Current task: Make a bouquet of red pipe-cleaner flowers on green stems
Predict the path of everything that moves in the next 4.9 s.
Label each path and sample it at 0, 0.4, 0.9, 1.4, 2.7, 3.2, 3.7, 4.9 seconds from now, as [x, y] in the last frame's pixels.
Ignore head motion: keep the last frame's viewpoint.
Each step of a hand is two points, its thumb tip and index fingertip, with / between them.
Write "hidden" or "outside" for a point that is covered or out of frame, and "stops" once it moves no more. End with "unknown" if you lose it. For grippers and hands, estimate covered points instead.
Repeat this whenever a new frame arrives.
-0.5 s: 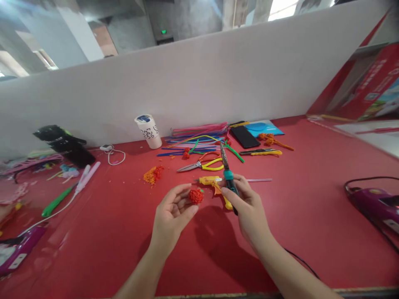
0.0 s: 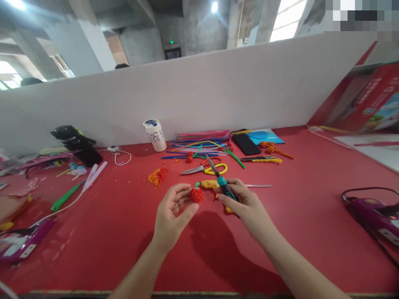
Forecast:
red pipe-cleaner flower on green stem: [196, 194] [203, 197] [212, 196] stops
left hand: [195, 203]/[189, 188] [202, 202]/[198, 189] [209, 195]/[210, 185] [210, 203]/[215, 190] [211, 202]/[217, 189] [211, 204]/[215, 190] [213, 204]/[214, 190] [213, 203]/[212, 189]
right hand: [219, 195]/[215, 193] [218, 194]/[213, 195] [220, 194]/[221, 198] [222, 196]/[221, 199] [223, 194]/[222, 196] [224, 193]/[223, 195] [223, 194]/[224, 196] [227, 189]/[224, 191]

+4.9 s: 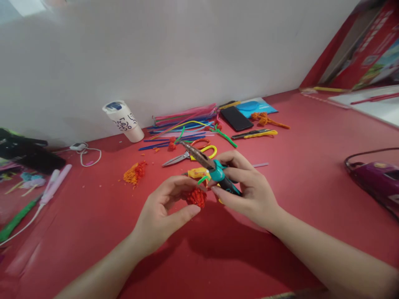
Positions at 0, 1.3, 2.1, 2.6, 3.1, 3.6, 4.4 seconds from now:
red pipe-cleaner flower on green stem: [196, 197] [159, 182] [158, 179] [161, 179] [156, 175] [154, 175] [131, 154]
teal-handled pliers: [216, 171] [194, 206] stops
left hand: [198, 207]/[194, 187] [153, 170]/[158, 173] [158, 180]/[157, 173] [161, 178]/[160, 174] [158, 178]/[156, 169] [159, 179]/[162, 174] [147, 144]/[150, 152]
right hand: [215, 185]/[212, 189] [200, 217]/[200, 214] [217, 179]/[214, 170] [197, 157]/[198, 158] [184, 141]/[177, 139] [159, 133]/[159, 129] [164, 123]/[160, 123]

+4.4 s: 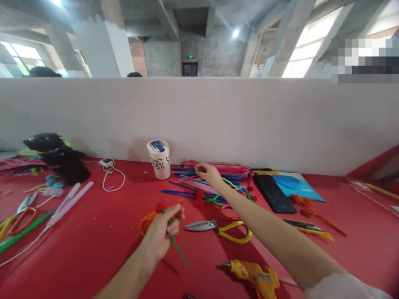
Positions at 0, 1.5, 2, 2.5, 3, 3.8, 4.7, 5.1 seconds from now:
red pipe-cleaner flower on green stem: [163, 211] [106, 222] [126, 230] [128, 221] [61, 216] [112, 218] [173, 212] [197, 208]
yellow hot glue gun: [259, 277] [259, 277] [281, 286] [333, 276] [362, 298] stops
long green pipe cleaner: hidden [200, 184] [238, 175] [231, 177] [188, 165] [220, 197] [238, 243] [236, 222]
pair of red flowers on green stems: [204, 198] [204, 198] [204, 198] [204, 198] [205, 200] [204, 276] [213, 286] [213, 286]
left hand: [183, 205]/[183, 213] [144, 207]/[147, 223] [162, 218]/[169, 238] [163, 212]/[169, 226] [114, 202]/[116, 217] [155, 208]/[156, 232] [202, 226]/[196, 248] [215, 223]/[223, 223]
right hand: [199, 172]/[194, 169] [240, 224]/[241, 220] outside [331, 280]/[326, 280] [211, 201]/[209, 200] outside [254, 263]/[239, 235] [232, 233]/[226, 233]

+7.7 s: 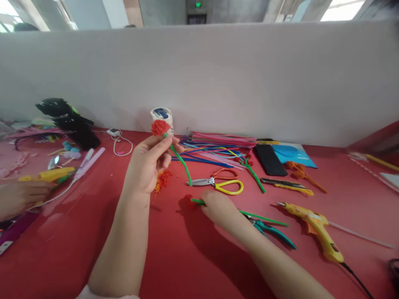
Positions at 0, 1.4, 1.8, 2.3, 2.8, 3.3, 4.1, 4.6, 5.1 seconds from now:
red pipe-cleaner flower on green stem: [163, 131] [217, 168] [214, 168] [208, 152] [217, 155] [220, 158] [222, 162] [226, 167] [227, 170]
long green pipe cleaner: [244, 213] [276, 182] [284, 184] [249, 206] [259, 179] [254, 168] [252, 174] [346, 233] [332, 247]
pair of red flowers on green stems: [190, 203] [256, 170] [262, 170] [201, 202] [213, 211] stops
left hand: [171, 139]/[177, 142] [233, 174]/[230, 173] [230, 173]/[232, 172] [209, 161]/[213, 168] [215, 164]/[215, 169] [227, 174]/[220, 176] [226, 177]/[223, 178] [217, 173]/[223, 176] [221, 176]/[217, 188]
right hand: [206, 204]/[202, 205] [246, 183]/[246, 181] [256, 183]/[255, 182] [216, 201]/[211, 200] [239, 178]/[232, 183] [232, 176]/[226, 176] [240, 182]/[248, 191] [231, 182]/[232, 193] [233, 183]/[232, 186]

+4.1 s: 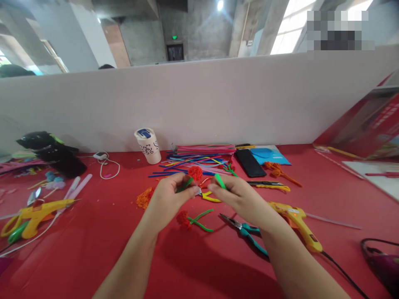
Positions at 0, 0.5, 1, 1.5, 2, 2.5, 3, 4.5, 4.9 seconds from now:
red pipe-cleaner flower on green stem: [195, 174] [200, 177] [204, 180] [204, 182] [205, 183] [206, 183] [206, 187] [199, 181] [202, 178]
long green pipe cleaner: [220, 181] [298, 222] [292, 237] [284, 219] [284, 219] [282, 218] [280, 202] [294, 199] [296, 226]
left hand: [199, 187]/[197, 188] [193, 184]/[200, 187] [197, 186]/[196, 199] [199, 191]/[198, 200] [199, 191]/[197, 203] [197, 191]/[201, 199] [199, 194]/[199, 206] [191, 188]/[192, 199] [199, 186]/[196, 195]
right hand: [212, 190]/[219, 197] [208, 191]/[211, 201] [211, 191]/[211, 194] [216, 190]/[214, 195] [217, 190]/[215, 195] [216, 189]/[215, 194] [216, 192]/[214, 196] [218, 196]/[212, 199] [220, 184]/[215, 188]

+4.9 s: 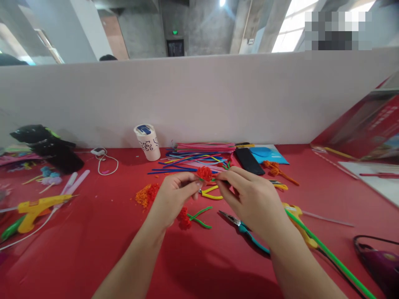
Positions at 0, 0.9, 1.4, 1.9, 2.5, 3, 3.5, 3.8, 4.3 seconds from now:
red pipe-cleaner flower on green stem: [204, 174] [225, 201] [244, 217] [205, 180] [225, 205] [197, 174] [200, 173] [202, 177] [224, 193]
long green pipe cleaner: [298, 223] [316, 152] [233, 209] [288, 225] [224, 155] [195, 187] [267, 203] [270, 197] [245, 189]
left hand: [201, 183]/[198, 191] [218, 203]/[214, 210] [221, 221]/[233, 225] [196, 187]/[197, 198] [206, 207]/[208, 221] [187, 182]/[192, 189] [193, 181]/[195, 185] [195, 187]/[198, 193] [211, 198]/[213, 208]
right hand: [222, 181]/[217, 185] [227, 187]/[232, 197] [235, 206]/[232, 208] [212, 201]/[212, 209] [211, 191]/[212, 197] [203, 195]/[199, 205] [211, 188]/[205, 194] [206, 191]/[205, 199] [215, 188]/[214, 192]

